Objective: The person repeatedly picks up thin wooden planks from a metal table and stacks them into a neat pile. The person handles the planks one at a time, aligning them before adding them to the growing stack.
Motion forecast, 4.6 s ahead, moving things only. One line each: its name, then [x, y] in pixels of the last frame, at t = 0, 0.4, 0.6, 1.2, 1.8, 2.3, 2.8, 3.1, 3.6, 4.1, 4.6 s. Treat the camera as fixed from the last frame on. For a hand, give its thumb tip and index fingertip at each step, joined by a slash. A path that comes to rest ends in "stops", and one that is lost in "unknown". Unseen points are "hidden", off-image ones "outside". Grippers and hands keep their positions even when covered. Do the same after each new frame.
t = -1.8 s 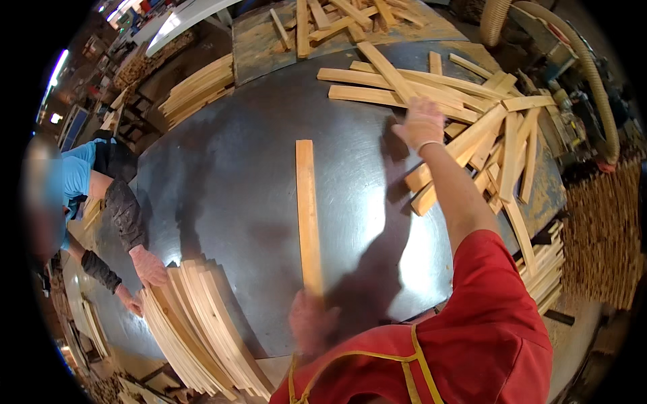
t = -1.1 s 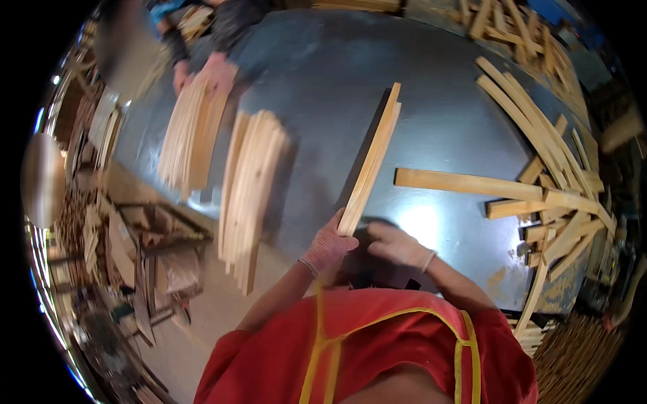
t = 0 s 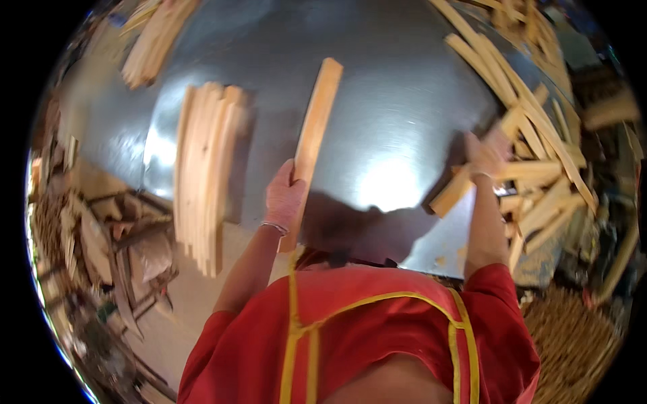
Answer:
thin wooden plank: [312, 141] [215, 170] [218, 188] [218, 188] hidden hidden hidden hidden hidden hidden hidden
thin wooden plank: [316, 136] [223, 170] [223, 189] [223, 189] hidden hidden hidden hidden hidden hidden hidden
thin wooden plank: [479, 162] [384, 157] [283, 164] [237, 172] [237, 172] [237, 172] hidden hidden hidden hidden hidden
thin wooden plank: hidden hidden hidden hidden [490, 122] [429, 138] [352, 134] [426, 63] hidden hidden hidden
thin wooden plank: hidden hidden hidden hidden [497, 170] [497, 170] [497, 170] [497, 170] [458, 120] [356, 135] [534, 5]
left hand: [297, 183]/[293, 166] [223, 227]/[210, 214] [208, 265]/[195, 264] [218, 263]/[231, 255] [193, 216]/[198, 201] [197, 225]/[181, 206] [320, 223]/[325, 217] [310, 204]/[307, 188] [337, 217]/[334, 198] [323, 218]/[328, 215] [339, 225]/[342, 209]
right hand: [458, 139]/[477, 140] [376, 148]/[382, 134] [276, 157]/[284, 144] [261, 184]/[268, 168] [433, 107]/[445, 93] [421, 147]/[417, 130] [329, 192]/[334, 183] [398, 124]/[394, 121] [446, 131]/[452, 110] [329, 175]/[339, 163] [515, 42]/[515, 45]

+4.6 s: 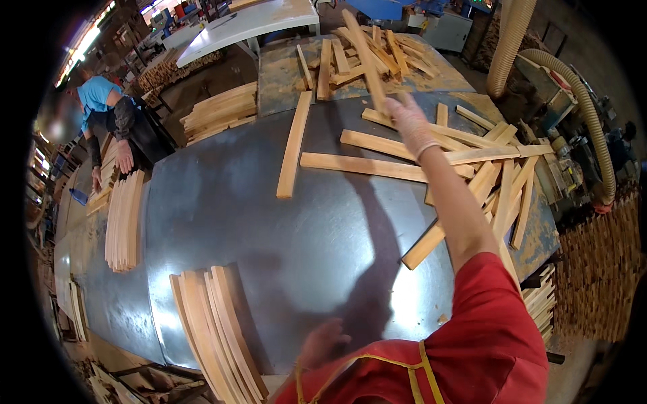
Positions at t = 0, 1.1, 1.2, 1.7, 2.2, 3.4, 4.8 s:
thin wooden plank: hidden [250, 327] [238, 331] [245, 350] hidden hidden hidden
thin wooden plank: [450, 217] [440, 227] [431, 227] [338, 290] [280, 323] hidden hidden
thin wooden plank: [423, 131] [423, 131] [423, 131] [304, 210] [314, 299] [359, 251] hidden
thin wooden plank: [502, 266] [502, 266] [502, 266] [502, 266] [502, 266] [502, 252] [252, 333]
thin wooden plank: hidden hidden hidden hidden hidden [494, 152] [404, 153]
left hand: [342, 341]/[338, 327] [267, 370]/[250, 354] [259, 374]/[241, 359] [329, 317]/[311, 296] [306, 353]/[300, 348] [336, 317]/[318, 290] [290, 352]/[272, 339]
right hand: [376, 110]/[381, 106] [434, 234]/[425, 223] [422, 244]/[411, 232] [350, 220]/[342, 204] [325, 360]/[331, 346] [496, 240]/[513, 230] [409, 188]/[411, 174]

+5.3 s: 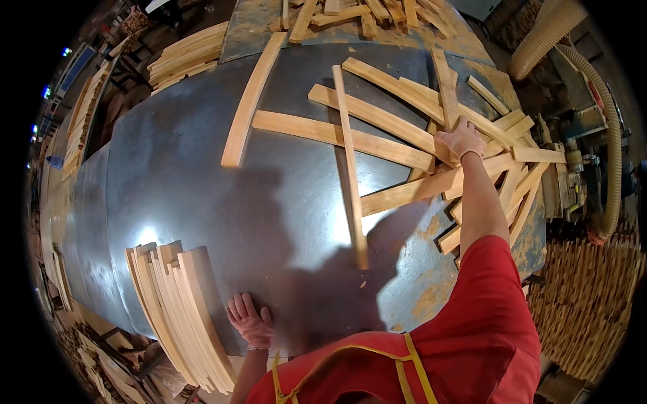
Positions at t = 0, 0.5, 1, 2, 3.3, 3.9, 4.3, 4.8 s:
thin wooden plank: [350, 162] [350, 162] [350, 162] [288, 155] hidden hidden hidden hidden
thin wooden plank: [447, 96] [368, 219] [224, 304] [208, 320] hidden hidden hidden hidden
thin wooden plank: [430, 186] [430, 186] [368, 241] [280, 132] hidden hidden hidden hidden
thin wooden plank: [344, 137] [344, 137] [344, 137] [331, 153] [317, 176] [274, 253] [246, 294] [230, 294]
thin wooden plank: [382, 118] [382, 118] [382, 118] [354, 123] hidden hidden hidden hidden
thin wooden plank: hidden hidden hidden [485, 199] [485, 199] [430, 200] [286, 291] [245, 297]
left hand: [264, 309]/[244, 294] [267, 304]/[248, 289] [241, 337]/[231, 326] [298, 230]/[269, 194] [282, 345]/[260, 325] [290, 302]/[268, 275] [266, 346]/[246, 327] [263, 344]/[235, 326]
right hand: [442, 134]/[463, 118] [373, 266]/[360, 238] [332, 305]/[319, 281] [373, 172]/[392, 141] [329, 242]/[340, 220] [437, 191]/[436, 177] [279, 288]/[288, 281] [373, 260]/[374, 229]

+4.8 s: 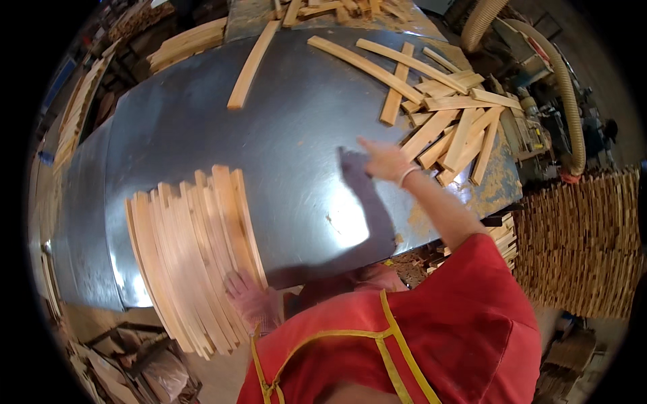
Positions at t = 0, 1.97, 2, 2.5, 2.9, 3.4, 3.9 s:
thin wooden plank: [368, 67] [302, 222] [280, 243] [284, 231] hidden hidden hidden
bundle of wooden planks: hidden [233, 262] [233, 262] [259, 249] [246, 201] [264, 235] [240, 256]
left hand: [265, 286]/[237, 264] [234, 330]/[238, 324] [235, 328]/[240, 322] [240, 279]/[238, 280] [239, 220]/[218, 223] [215, 246]/[190, 227] [227, 277]/[217, 261]
right hand: [368, 165]/[365, 142] [316, 241]/[323, 220] [306, 250]/[310, 227] [272, 224]/[274, 206] [254, 193]/[256, 172] [278, 180]/[277, 162] [292, 235]/[278, 210]

